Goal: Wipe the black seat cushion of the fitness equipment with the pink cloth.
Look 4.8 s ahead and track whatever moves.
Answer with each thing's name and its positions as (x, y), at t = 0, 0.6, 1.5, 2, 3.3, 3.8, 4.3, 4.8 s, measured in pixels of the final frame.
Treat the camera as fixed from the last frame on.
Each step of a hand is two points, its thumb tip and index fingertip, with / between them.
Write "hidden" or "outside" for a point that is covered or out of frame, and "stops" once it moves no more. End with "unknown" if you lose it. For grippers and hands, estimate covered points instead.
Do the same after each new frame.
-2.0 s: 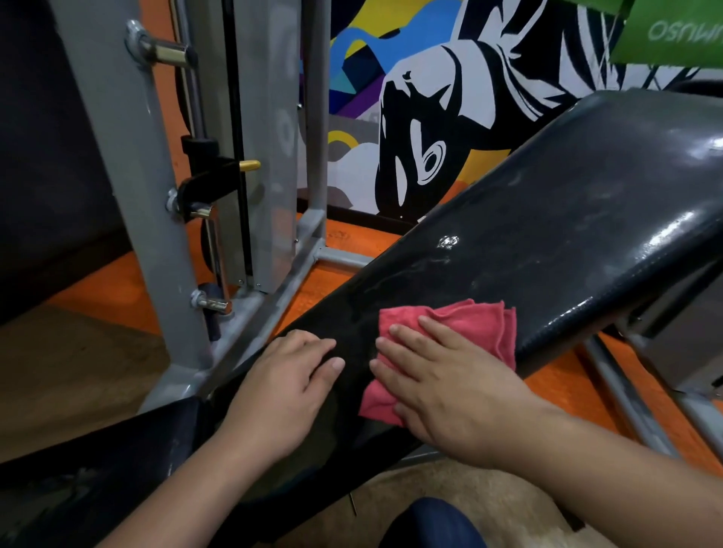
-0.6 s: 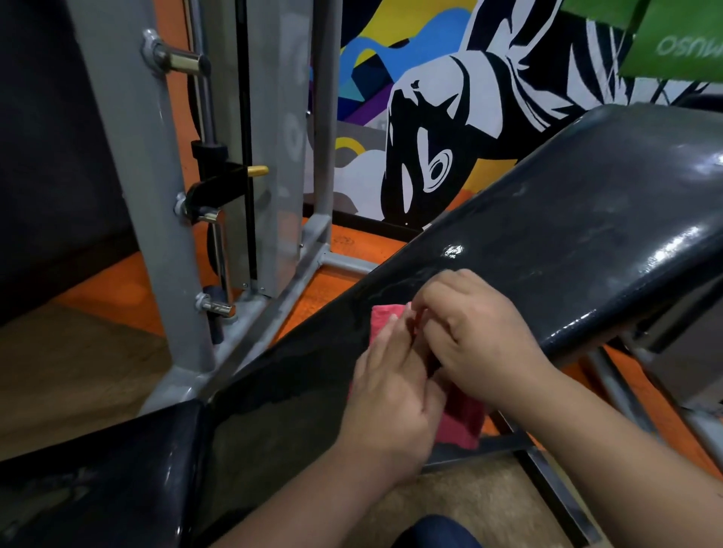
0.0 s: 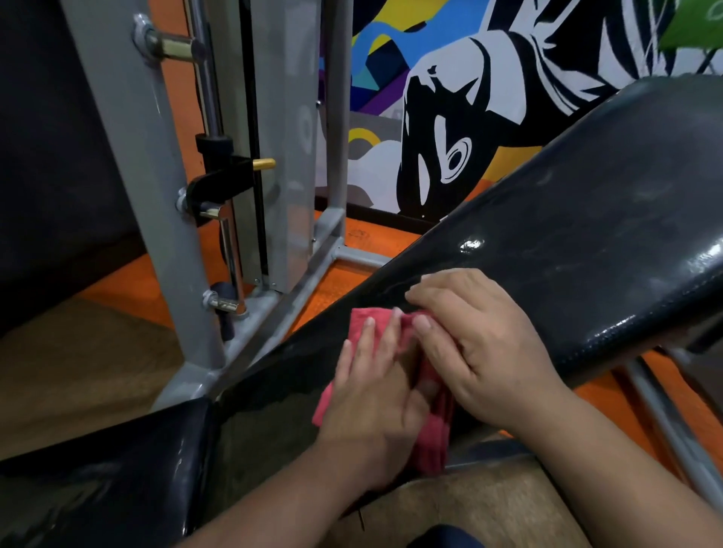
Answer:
pink cloth: (386, 388) (372, 360) (364, 314) (361, 321) (345, 317) (351, 325) (334, 338) (331, 360)
left hand: (432, 379)/(429, 318) (413, 342)/(406, 289) (390, 302)/(376, 269) (385, 308)/(375, 277) (365, 301)/(357, 277) (373, 317)/(361, 284) (365, 316)/(354, 291) (363, 344)/(352, 304)
right hand: (422, 308)/(412, 295) (411, 315)/(406, 306) (413, 311)/(405, 297) (414, 316)/(406, 305) (409, 309)/(409, 307) (409, 316)/(410, 316) (379, 318)/(379, 317) (372, 342)/(371, 336)

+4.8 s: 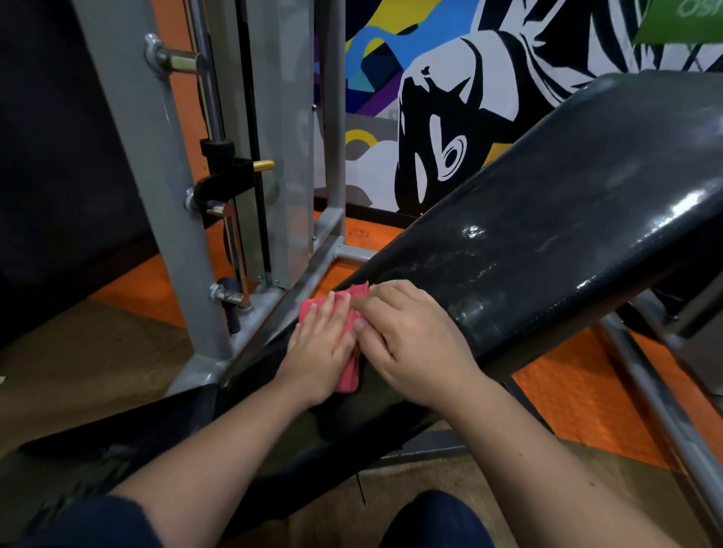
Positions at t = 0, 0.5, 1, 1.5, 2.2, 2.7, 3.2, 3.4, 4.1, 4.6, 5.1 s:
pink cloth: (329, 339) (329, 356) (329, 375) (337, 369) (324, 409) (322, 400) (312, 397) (316, 414) (301, 401) (301, 393) (309, 384)
left hand: (357, 323)/(347, 290) (355, 340)/(347, 303) (359, 355)/(350, 314) (365, 346)/(353, 307) (356, 395)/(343, 346) (353, 381)/(338, 337) (340, 375)/(327, 334) (346, 398)/(336, 350) (328, 379)/(316, 341) (326, 372)/(317, 335) (335, 369)/(327, 329)
right hand: (361, 315)/(361, 311) (365, 316)/(358, 306) (366, 320)/(361, 307) (369, 318)/(361, 305) (368, 319)/(362, 312) (363, 321)/(360, 315) (366, 317)/(360, 309) (365, 321)/(359, 314) (358, 322)/(355, 315) (361, 322)/(356, 314) (331, 335)/(331, 330)

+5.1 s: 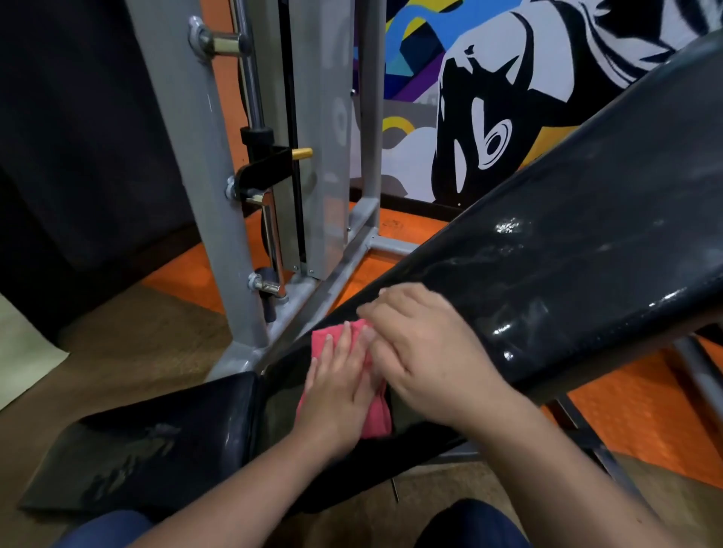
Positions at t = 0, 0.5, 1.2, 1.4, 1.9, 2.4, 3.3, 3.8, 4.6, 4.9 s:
pink cloth: (347, 380) (338, 334) (349, 330) (341, 323) (337, 326) (328, 347) (323, 356) (324, 378) (327, 402) (326, 412)
left hand: (374, 365)/(366, 323) (358, 323)/(343, 296) (372, 335)/(363, 298) (361, 309)/(350, 287) (354, 308)/(344, 289) (345, 335)/(338, 306) (338, 341)/(332, 314) (343, 363)/(339, 330) (350, 388)/(343, 346) (348, 400)/(339, 355)
right hand: (374, 331)/(372, 325) (374, 342)/(371, 337) (374, 344)/(369, 340) (372, 337)/(368, 336) (375, 337)/(369, 336) (374, 338)/(366, 330) (377, 338)/(367, 328) (376, 341)/(369, 332) (376, 338)/(368, 324) (375, 338)/(366, 325)

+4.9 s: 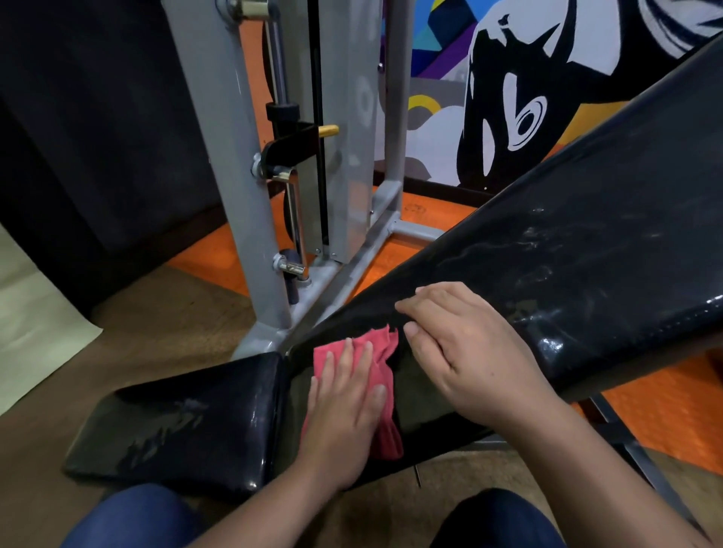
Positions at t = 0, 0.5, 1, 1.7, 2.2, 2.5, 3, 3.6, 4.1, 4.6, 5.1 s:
pink cloth: (355, 395) (350, 387) (336, 397) (329, 399) (337, 425) (335, 421) (335, 384) (336, 360) (338, 344) (344, 336) (341, 323)
left hand: (378, 384)/(368, 339) (376, 374)/(364, 331) (360, 384)/(348, 343) (346, 384)/(335, 346) (360, 422)/(347, 371) (361, 416)/(351, 365) (359, 378)/(351, 337) (358, 350)/(347, 317) (362, 335)/(349, 303) (365, 329)/(353, 301) (356, 304)/(350, 287)
right hand: (411, 321)/(400, 307) (409, 322)/(399, 308) (409, 322)/(398, 309) (373, 347)/(364, 338) (373, 353)/(365, 343) (372, 356)/(365, 343) (372, 355)/(369, 351) (366, 363)/(365, 361) (368, 358)/(370, 358) (364, 367)/(369, 365) (359, 370)/(363, 363)

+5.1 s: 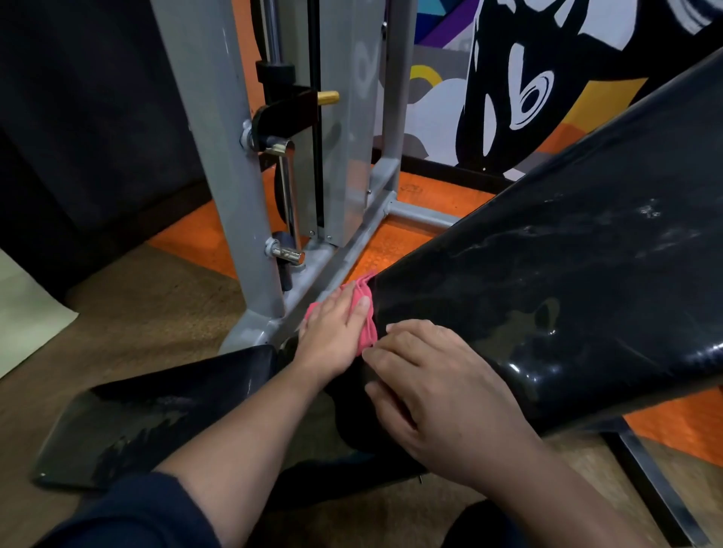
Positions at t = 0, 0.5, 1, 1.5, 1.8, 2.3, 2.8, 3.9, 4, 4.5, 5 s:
pink cloth: (342, 318) (338, 327) (333, 338) (322, 355) (324, 362) (330, 376) (319, 390) (311, 459) (305, 444) (304, 466) (326, 446)
left hand: (361, 297)/(352, 277) (356, 317)/(349, 287) (356, 332)/(345, 297) (346, 350)/(334, 311) (349, 357)/(338, 316) (357, 371)/(348, 326) (346, 380)/(333, 337) (337, 458)/(322, 398) (329, 434)/(311, 383) (259, 439)/(281, 431) (229, 429)/(226, 434)
right hand: (374, 384)/(375, 372) (378, 389)/(375, 376) (381, 390)/(376, 378) (379, 394)/(379, 383) (375, 409)/(386, 397) (391, 402)/(395, 390) (387, 404)/(395, 392) (389, 411)/(394, 393) (384, 408)/(392, 389) (255, 475)/(266, 414) (294, 473)/(273, 417)

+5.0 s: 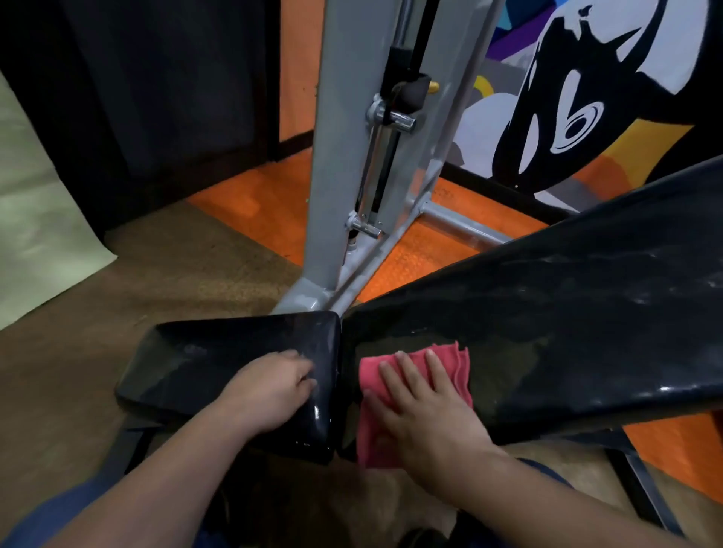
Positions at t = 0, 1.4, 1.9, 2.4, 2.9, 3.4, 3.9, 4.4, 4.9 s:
pink cloth: (415, 404) (408, 337) (413, 312) (410, 317) (392, 317) (391, 317) (386, 327) (384, 346) (385, 347)
left hand: (316, 378)/(308, 383) (324, 355)/(313, 359) (319, 353)/(309, 355) (314, 350)/(302, 352) (310, 345)/(299, 346) (303, 340)/(295, 335) (301, 341)/(290, 345) (304, 343)/(296, 340) (305, 343)/(298, 337)
right hand: (383, 424)/(363, 372) (381, 355)/(366, 320) (379, 321)/(373, 293) (377, 328)/(371, 305) (357, 329)/(354, 308) (354, 325)/(351, 306) (353, 340)/(347, 321) (342, 368)/(341, 339) (342, 372)/(334, 332)

